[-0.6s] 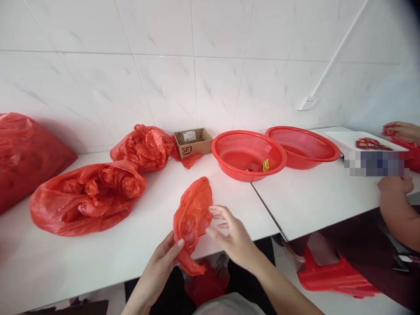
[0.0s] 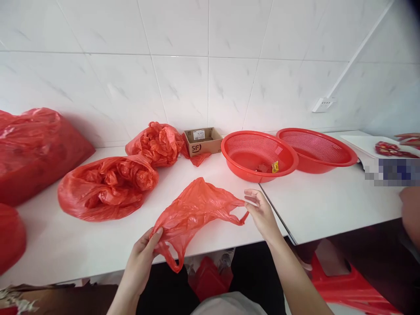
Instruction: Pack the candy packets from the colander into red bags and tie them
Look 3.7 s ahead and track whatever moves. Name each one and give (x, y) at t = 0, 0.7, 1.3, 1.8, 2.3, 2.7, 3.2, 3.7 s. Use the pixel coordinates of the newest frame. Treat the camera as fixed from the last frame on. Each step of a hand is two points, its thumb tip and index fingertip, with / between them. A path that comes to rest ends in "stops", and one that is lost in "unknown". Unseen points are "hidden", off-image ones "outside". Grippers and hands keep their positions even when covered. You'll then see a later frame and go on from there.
small red plastic bag: (196, 213) (192, 225) (199, 223) (197, 223) (189, 218) (201, 214) (205, 221) (209, 216)
left hand: (163, 228)/(166, 233) (156, 230)/(145, 222) (178, 235)/(177, 244) (173, 223)/(173, 216) (159, 221)/(149, 203) (194, 217)/(199, 211) (180, 209)/(191, 204) (193, 222)/(199, 193)
right hand: (246, 200)/(247, 192) (232, 226)/(216, 218) (222, 218)/(216, 214) (207, 213)/(195, 219) (219, 214)/(210, 198) (207, 221)/(202, 206) (214, 206)/(208, 203) (212, 204)/(203, 206)

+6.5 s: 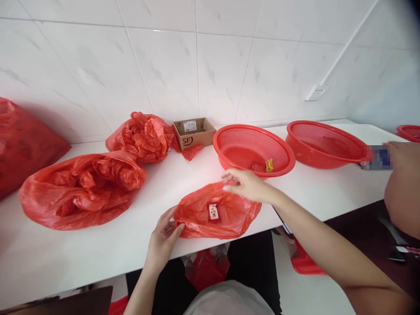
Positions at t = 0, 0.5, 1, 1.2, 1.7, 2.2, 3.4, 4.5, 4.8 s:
larger red snack packet: (259, 166) (252, 161) (247, 157) (238, 179) (227, 215) stops
yellow candy packet: (269, 165) (269, 165) (269, 165) (269, 165) (269, 165) (264, 163) (208, 221) stops
right hand: (225, 187)/(223, 180) (254, 176)/(251, 170) (254, 153)/(249, 145) (245, 176)/(236, 165) (255, 155)/(246, 149) (254, 166)/(251, 163) (232, 171)/(230, 169) unknown

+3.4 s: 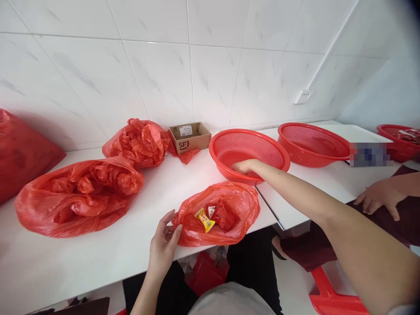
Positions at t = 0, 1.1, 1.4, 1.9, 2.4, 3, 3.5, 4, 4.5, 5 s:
red plastic colander: (249, 156) (249, 156) (249, 156) (249, 156) (249, 156) (249, 156) (247, 153) (262, 153) stops
small red plastic bag: (217, 214) (216, 215) (217, 216) (217, 216) (216, 215) (217, 215) (217, 216) (212, 215) (189, 181) (198, 184)
small red and white candy: hidden hidden (224, 158) (191, 224) (191, 224) (191, 224) (191, 224) (191, 224) hidden hidden
small red wrapped candy: hidden hidden hidden hidden (235, 156) (218, 183) (200, 210) (200, 210) hidden hidden
left hand: (180, 225)/(173, 212) (180, 226)/(174, 213) (179, 227)/(174, 213) (179, 225)/(174, 213) (179, 226)/(174, 213) (179, 226)/(173, 213) (177, 230)/(168, 217) (169, 225)/(168, 228) (104, 131)/(115, 123) (109, 134)/(114, 128)

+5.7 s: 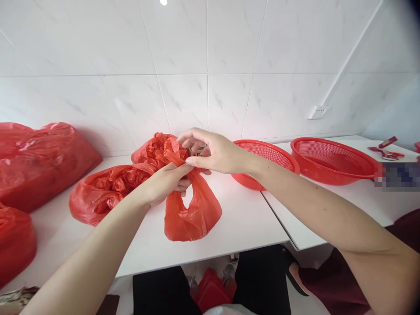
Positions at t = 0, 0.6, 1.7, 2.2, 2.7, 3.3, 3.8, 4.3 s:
small red plastic bag: (192, 213) (199, 197) (203, 209) (208, 221) (203, 209) (209, 221) (202, 224) (122, 178)
left hand: (199, 162)/(201, 178) (189, 185)/(200, 188) (187, 175)/(198, 179) (204, 189)/(199, 201) (201, 188)/(203, 187) (197, 197)/(197, 193) (200, 200)/(204, 199) (111, 151)/(107, 146)
right hand: (188, 162)/(180, 150) (201, 166)/(191, 164) (213, 158)/(210, 166) (199, 178)/(201, 176) (208, 195)/(212, 198) (203, 202)/(202, 190) (207, 199)/(206, 201) (221, 206)/(220, 210)

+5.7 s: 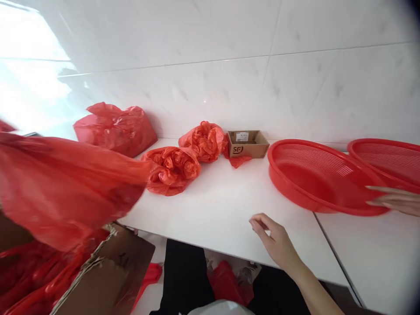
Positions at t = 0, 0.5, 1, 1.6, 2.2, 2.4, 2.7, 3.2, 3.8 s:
small red plastic bag: hidden hidden (169, 222) (238, 219) (242, 231) (242, 232) (242, 233) (240, 227) (248, 225)
right hand: (254, 222)/(251, 227) (257, 238)/(257, 238) (191, 228)/(193, 206) (277, 186)/(263, 181) (253, 200)/(245, 199) (254, 201)/(246, 196) (250, 198)/(244, 198) (260, 187)/(252, 190) (265, 185)/(256, 188)

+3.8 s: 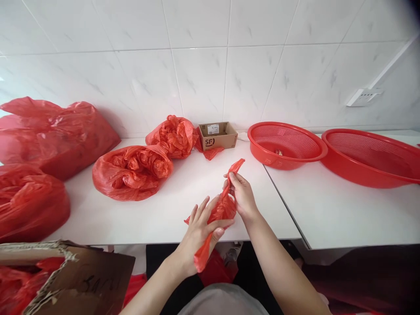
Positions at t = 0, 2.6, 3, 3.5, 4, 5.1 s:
wide open red sack of crumpled bags: (133, 172) (133, 172) (129, 173) (128, 163) hidden (131, 179)
left hand: (219, 228)/(231, 219) (75, 199)/(78, 193) (163, 172)/(162, 165) (117, 132)/(119, 136) unknown
right hand: (231, 172)/(225, 177) (236, 202)/(237, 202) (237, 202)/(236, 203) (236, 203)/(235, 204) (178, 202)/(173, 189) (252, 192)/(248, 185)

